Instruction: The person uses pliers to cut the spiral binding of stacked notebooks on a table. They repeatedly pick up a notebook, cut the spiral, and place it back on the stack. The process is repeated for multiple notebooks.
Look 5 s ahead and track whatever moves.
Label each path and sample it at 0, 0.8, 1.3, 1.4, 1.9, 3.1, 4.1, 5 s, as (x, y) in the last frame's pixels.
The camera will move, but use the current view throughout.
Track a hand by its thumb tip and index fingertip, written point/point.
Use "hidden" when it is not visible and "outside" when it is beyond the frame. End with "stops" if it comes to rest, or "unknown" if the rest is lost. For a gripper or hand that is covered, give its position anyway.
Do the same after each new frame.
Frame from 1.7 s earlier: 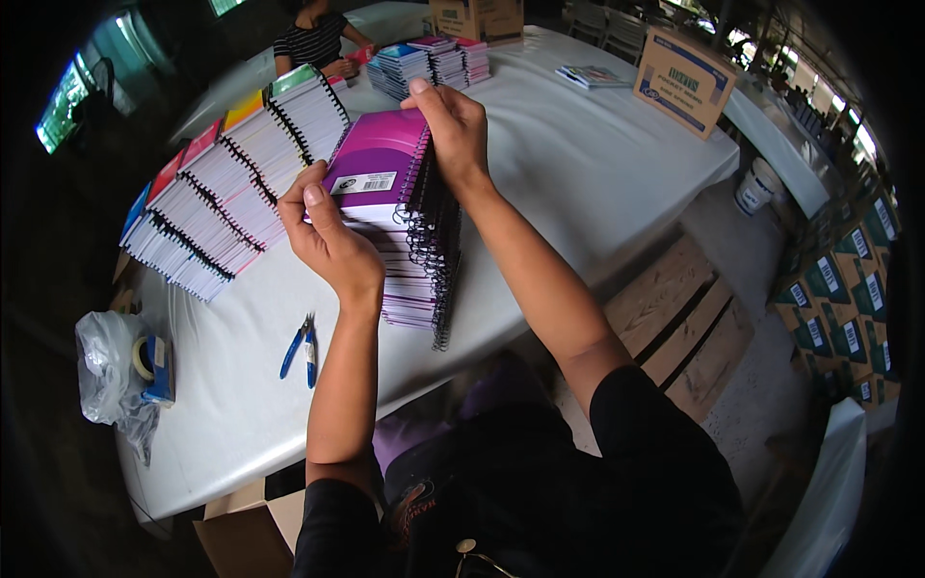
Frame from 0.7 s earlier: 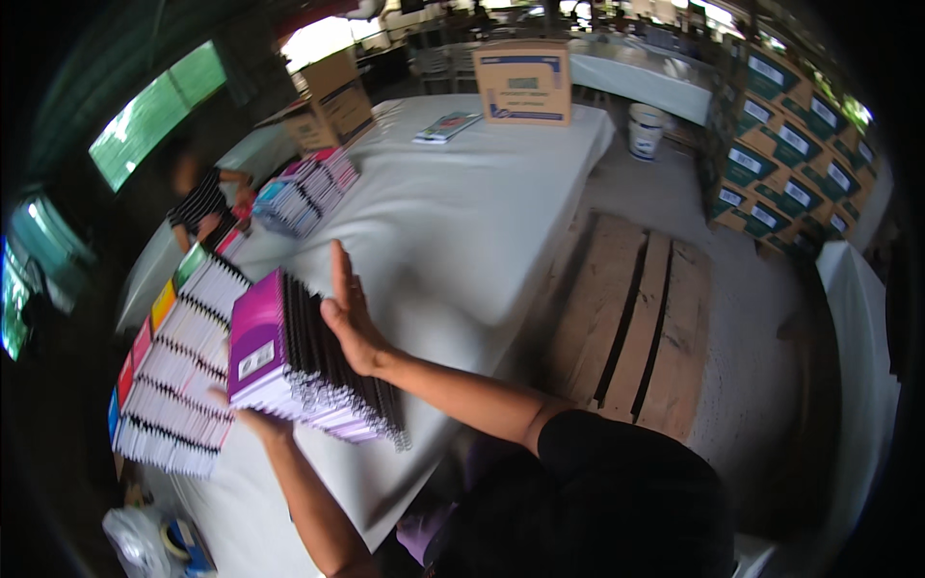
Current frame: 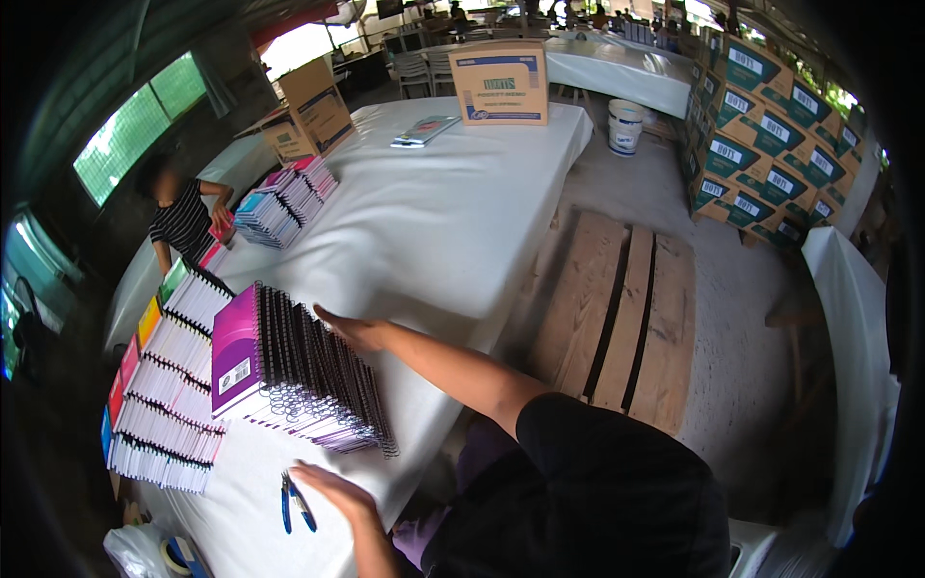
stack of purple spiral notebooks: (289, 368) (291, 368) (296, 388) stops
blue-handled cutting pliers: (293, 499) (293, 499) (291, 493) (293, 499) (365, 474) (361, 463) (363, 469) (356, 467)
left hand: (288, 477)/(290, 461) (285, 441)/(313, 423) (311, 496)/(278, 495) (307, 502)/(280, 501) (356, 469)/(374, 454) (345, 457)/(373, 441) (344, 462)/(377, 448) (339, 461)/(370, 444)
right hand: (315, 304)/(318, 321) (386, 346)/(372, 351) (370, 349)/(355, 286) (294, 406)/(253, 367) (342, 435)/(335, 432) (340, 437)/(330, 433) (333, 437)/(326, 435) (326, 427)/(329, 434)

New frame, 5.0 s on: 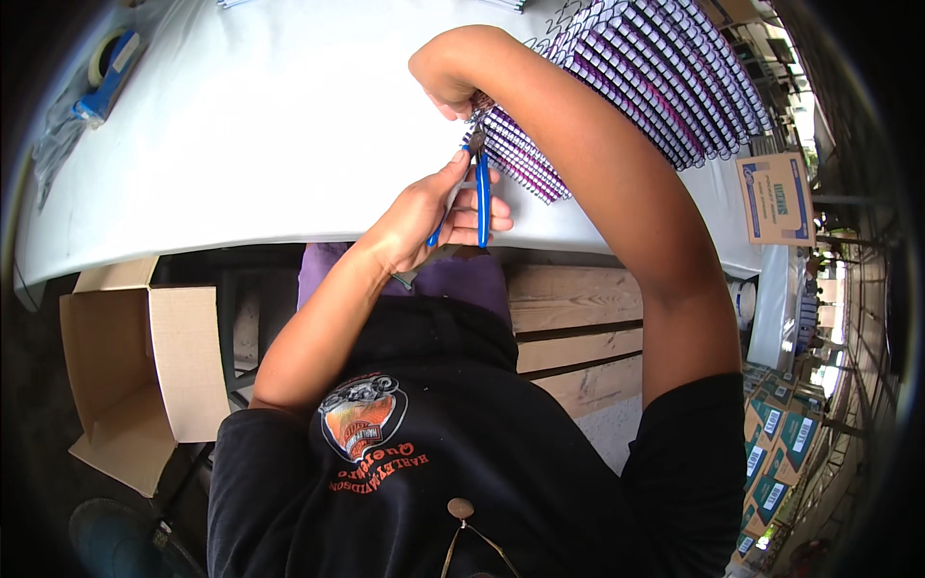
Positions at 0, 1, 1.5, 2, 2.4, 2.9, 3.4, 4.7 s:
blue-handled cutting pliers: (468, 179) (480, 174) (485, 169) (492, 166) (497, 163) (495, 164) (509, 169) (524, 148)
left hand: (454, 149)/(494, 180) (462, 140)/(508, 171) (465, 136)/(511, 166) (468, 133)/(520, 165) (473, 131)/(522, 162) (477, 130)/(524, 169) (486, 129)/(544, 164) (498, 109)/(555, 147)
right hand: (475, 109)/(459, 114) (478, 103)/(470, 98) (486, 95)/(483, 94) (488, 89)/(469, 92) (481, 106)/(495, 104) (512, 88)/(524, 89) (509, 85)/(523, 83) (540, 68)/(557, 63)

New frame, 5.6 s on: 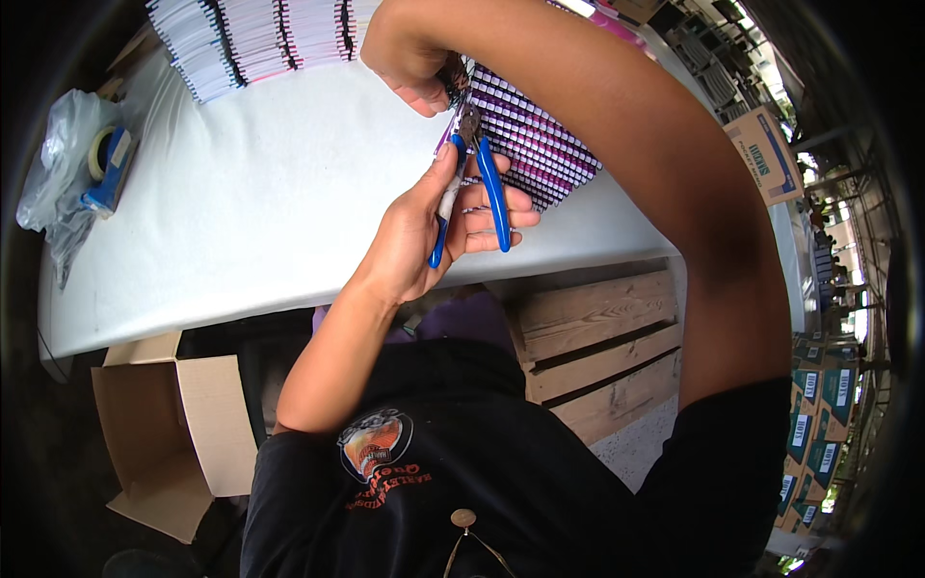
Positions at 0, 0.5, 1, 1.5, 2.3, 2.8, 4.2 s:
blue-handled cutting pliers: (470, 176) (454, 176) (395, 167) (452, 169) (469, 161) (459, 157) (495, 140)
left hand: (433, 147)/(504, 167) (419, 143)/(493, 160) (361, 149)/(439, 145) (404, 140)/(491, 150) (431, 128)/(515, 139) (431, 128)/(502, 148) (456, 109)/(535, 130)
right hand: (448, 110)/(465, 100) (456, 108)/(470, 102) (357, 85)/(348, 84) unknown

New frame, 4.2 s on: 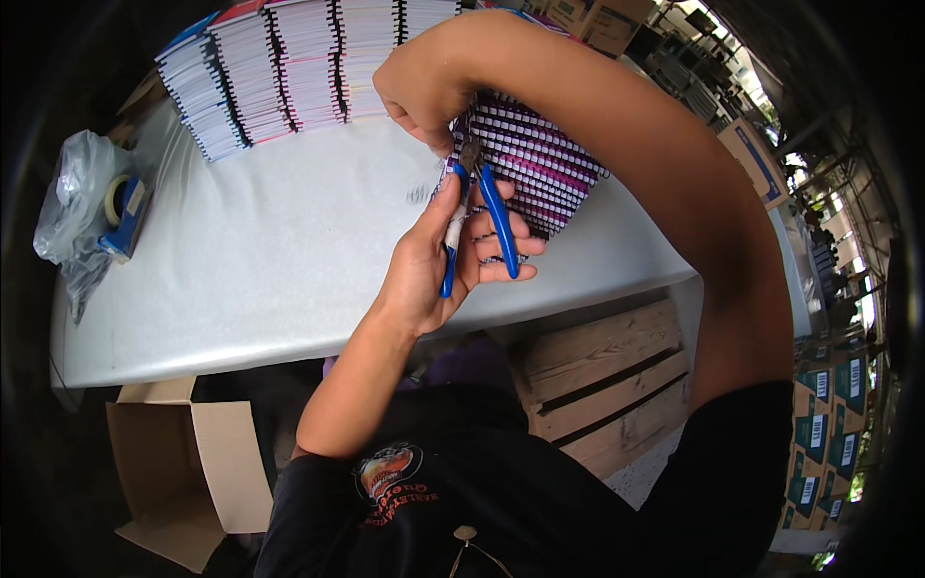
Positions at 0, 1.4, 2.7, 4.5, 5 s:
blue-handled cutting pliers: (473, 202) (455, 183) (462, 167) (287, 241) (287, 241)
bunch of black spiral wire clippings: hidden hidden (399, 104) (476, 306) (498, 331)
left hand: (437, 177)/(507, 189) (419, 156)/(491, 179) (423, 138)/(489, 162) (410, 229)/(397, 194) (414, 193)/(397, 198)
right hand: (453, 140)/(435, 128) (426, 110)/(402, 117) (363, 118)/(349, 110) (473, 277)/(466, 272) (498, 303)/(489, 302)

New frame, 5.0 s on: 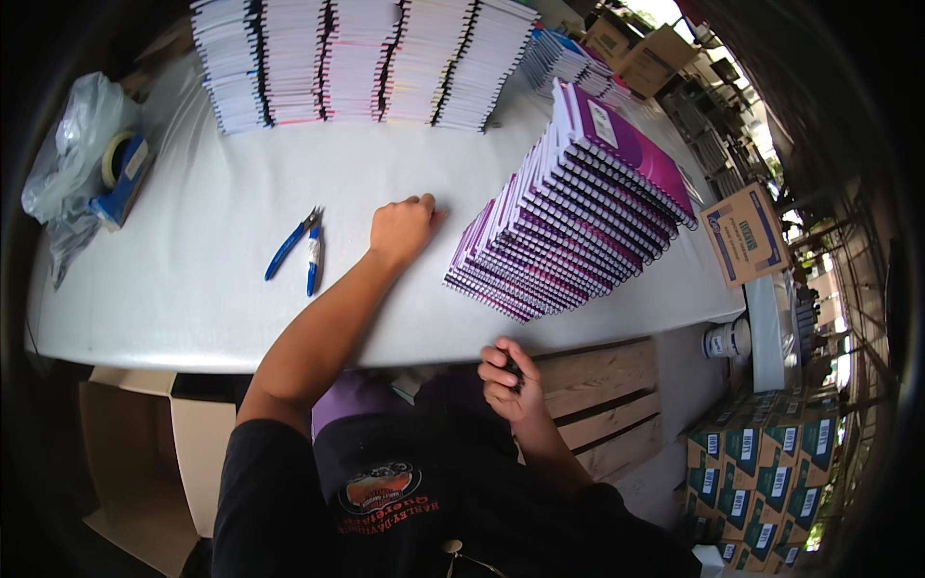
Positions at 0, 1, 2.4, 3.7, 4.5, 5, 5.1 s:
blue-handled cutting pliers: (303, 243) (303, 243) (303, 243) (303, 243) (303, 243) (320, 215) (356, 195)
bunch of black spiral wire clippings: (513, 373) hidden hidden (356, 343) (57, 167) hidden hidden
left hand: (442, 212)/(422, 214) (381, 232)/(382, 220) (386, 336)/(374, 336) (339, 305)/(363, 291) (78, 136)/(50, 151) (321, 232)/(311, 209) (351, 213)/(362, 195)
right hand: (516, 344)/(509, 343) (487, 125)/(489, 118) (540, 263)/(544, 250) (352, 330)/(395, 243) (371, 322)/(370, 298) (629, 199)/(648, 174) (615, 168)/(626, 150)

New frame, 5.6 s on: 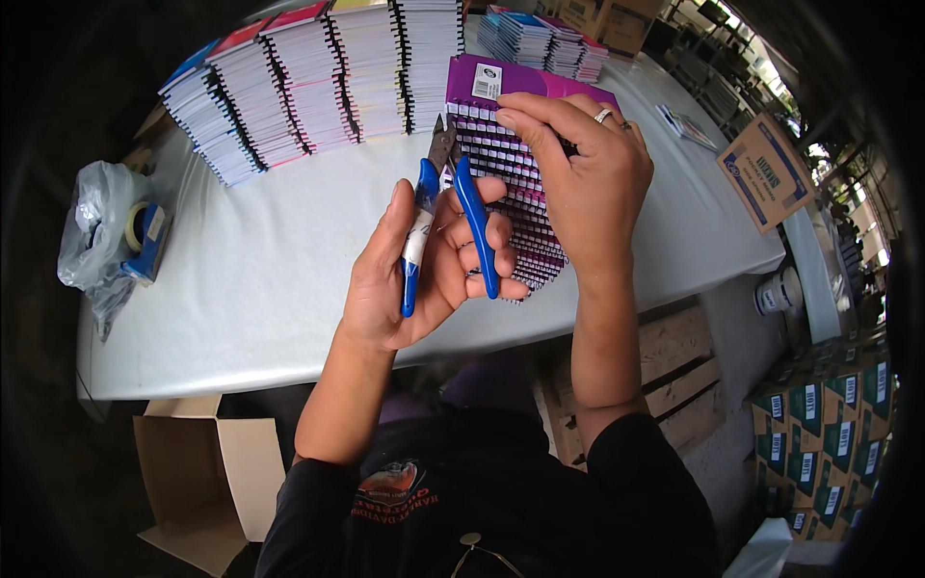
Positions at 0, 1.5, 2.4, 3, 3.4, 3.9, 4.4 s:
blue-handled cutting pliers: (444, 202) (438, 224) (451, 201) (445, 231) (446, 227) (443, 236) (440, 245)
left hand: (385, 180)/(503, 181) (391, 194)/(493, 203) (436, 204)/(465, 208) (393, 202)/(489, 216) (403, 189)/(498, 210) (401, 201)/(490, 223) (402, 218)/(489, 233)
right hand: (511, 118)/(514, 110) (500, 142)/(503, 92) (509, 143)/(507, 91) (515, 149)/(514, 95) (514, 151)/(513, 94) (507, 161)/(504, 90) (512, 169)/(510, 91)

